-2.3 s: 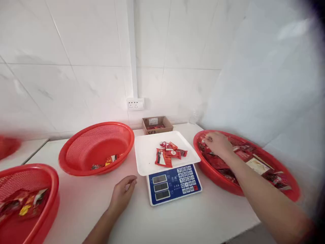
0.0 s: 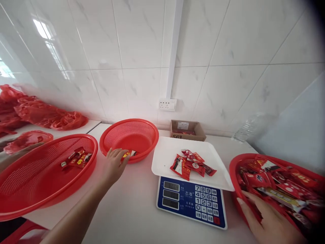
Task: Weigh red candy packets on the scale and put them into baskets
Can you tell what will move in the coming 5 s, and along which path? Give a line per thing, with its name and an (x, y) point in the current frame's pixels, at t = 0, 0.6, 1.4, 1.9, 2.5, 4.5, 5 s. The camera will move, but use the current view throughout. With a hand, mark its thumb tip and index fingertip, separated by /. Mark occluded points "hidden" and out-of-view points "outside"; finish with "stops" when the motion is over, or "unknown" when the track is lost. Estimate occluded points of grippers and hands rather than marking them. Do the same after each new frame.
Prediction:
handful of small red candies: (192, 161) (197, 164) (144, 132) (144, 145) (145, 142) hidden hidden
bunch of three red candy packets: (184, 167) (184, 167) (184, 167) (184, 167) (198, 164) (143, 142) (145, 141)
left hand: (130, 156)/(131, 153) (203, 177)/(206, 163) (147, 124)/(147, 126) (148, 133)/(146, 134) (197, 189)/(203, 162) (145, 154)/(146, 136) (146, 144)/(146, 139)

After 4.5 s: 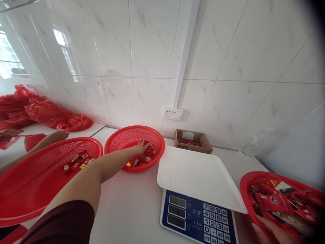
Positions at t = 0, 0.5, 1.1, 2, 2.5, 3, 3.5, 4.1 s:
plain red candy packet: hidden hidden hidden (308, 227) (191, 172) stops
small orange-red candy: hidden hidden hidden hidden hidden hidden (308, 201) (215, 160)
left hand: (149, 162)/(150, 144) (151, 152)/(151, 147) (166, 155)/(163, 157) (171, 218)/(169, 223) (168, 212)/(165, 217) (170, 214)/(167, 220) (169, 214)/(166, 220) (168, 211)/(166, 219)

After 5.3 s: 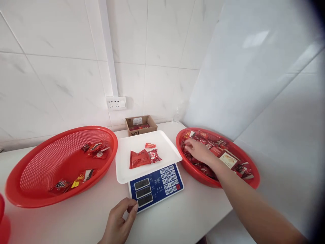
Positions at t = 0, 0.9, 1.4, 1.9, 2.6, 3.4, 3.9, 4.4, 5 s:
plain red candy packet: (140, 159) (140, 159) (140, 159) (140, 159) (136, 155) (140, 155) (140, 155) (136, 154) (136, 153)
red candy packet with white lettering: (154, 156) (154, 156) (154, 156) (154, 156) (154, 156) (154, 156) (154, 156) (158, 154) (162, 153)
dark red candy packets: hidden (199, 144) (162, 149) (159, 149) (159, 149) (159, 149) (159, 149) (162, 151) (166, 153)
left hand: (137, 205)/(138, 210) (139, 204)/(138, 210) (137, 203)/(137, 209) (136, 204)/(137, 209) (137, 204)/(139, 209) (134, 202)/(136, 209) (140, 182)/(141, 175) (169, 153)/(159, 141) (170, 153)/(161, 143)
right hand: (185, 148)/(182, 145) (197, 145)/(199, 146) (162, 145)/(162, 143) (155, 136)/(153, 135) (138, 152)/(140, 150) (191, 166)/(189, 159) (188, 166)/(186, 158) (189, 168)/(185, 160) (189, 169)/(185, 161)

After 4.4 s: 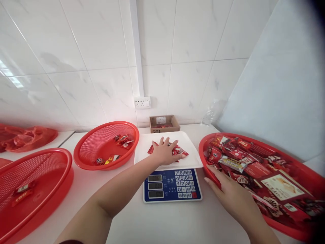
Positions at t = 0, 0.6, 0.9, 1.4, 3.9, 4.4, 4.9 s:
red perforated plastic basket: (107, 145) (107, 145) (107, 145) (107, 145) (85, 144) (101, 142) (104, 140)
red candy packet with white lettering: (174, 154) (178, 153) (179, 153) (171, 157) (164, 160) stops
dark red candy packets: (180, 152) (184, 155) (182, 156) (174, 156) (171, 156) stops
left hand: (186, 155)/(178, 140) (187, 155)/(180, 143) (185, 156)/(180, 149) (179, 160)/(174, 146) (87, 153)/(88, 148) (115, 159)/(115, 154) (158, 167)/(160, 145)

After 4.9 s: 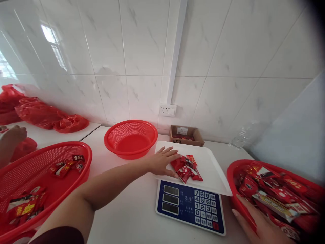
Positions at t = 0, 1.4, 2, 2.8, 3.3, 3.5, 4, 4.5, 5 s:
plain red candy packet: (177, 164) (177, 164) (184, 160) (141, 137) hidden hidden hidden hidden hidden
red candy packet with white lettering: (184, 173) (184, 173) (204, 178) (143, 137) hidden hidden hidden hidden hidden
red candy packet with white emblem: hidden hidden hidden hidden hidden hidden hidden (281, 198) (181, 162)
left hand: (179, 178)/(183, 155) (159, 141)/(158, 137) (214, 183)/(205, 170) (146, 140)/(146, 137) (147, 142)/(144, 138) (154, 147)/(152, 142) (146, 172)/(146, 169) (147, 170)/(147, 171) (148, 169)/(148, 171)

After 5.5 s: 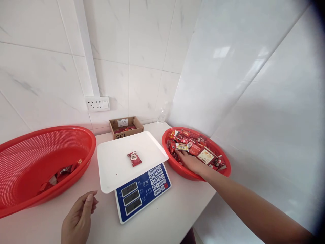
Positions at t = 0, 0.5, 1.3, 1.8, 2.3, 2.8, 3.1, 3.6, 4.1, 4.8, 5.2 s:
red candy packet with black character: hidden hidden (169, 141) (137, 158) stops
small red candy with white label: hidden hidden (181, 131) (155, 138) hidden hidden hidden hidden hidden hidden hidden
yellow and white candy packet: hidden hidden (182, 151) (181, 149) (180, 148) (167, 140) (157, 143) (140, 148) stops
right hand: (181, 161)/(175, 150) (183, 159)/(177, 153) (175, 137)/(173, 135) (155, 142)/(157, 144) (181, 150)/(180, 147) (167, 140)/(167, 135) (137, 157)/(138, 144) (150, 145)/(148, 139) (177, 158)/(174, 158) (177, 151)/(176, 150) (175, 152)/(175, 153)

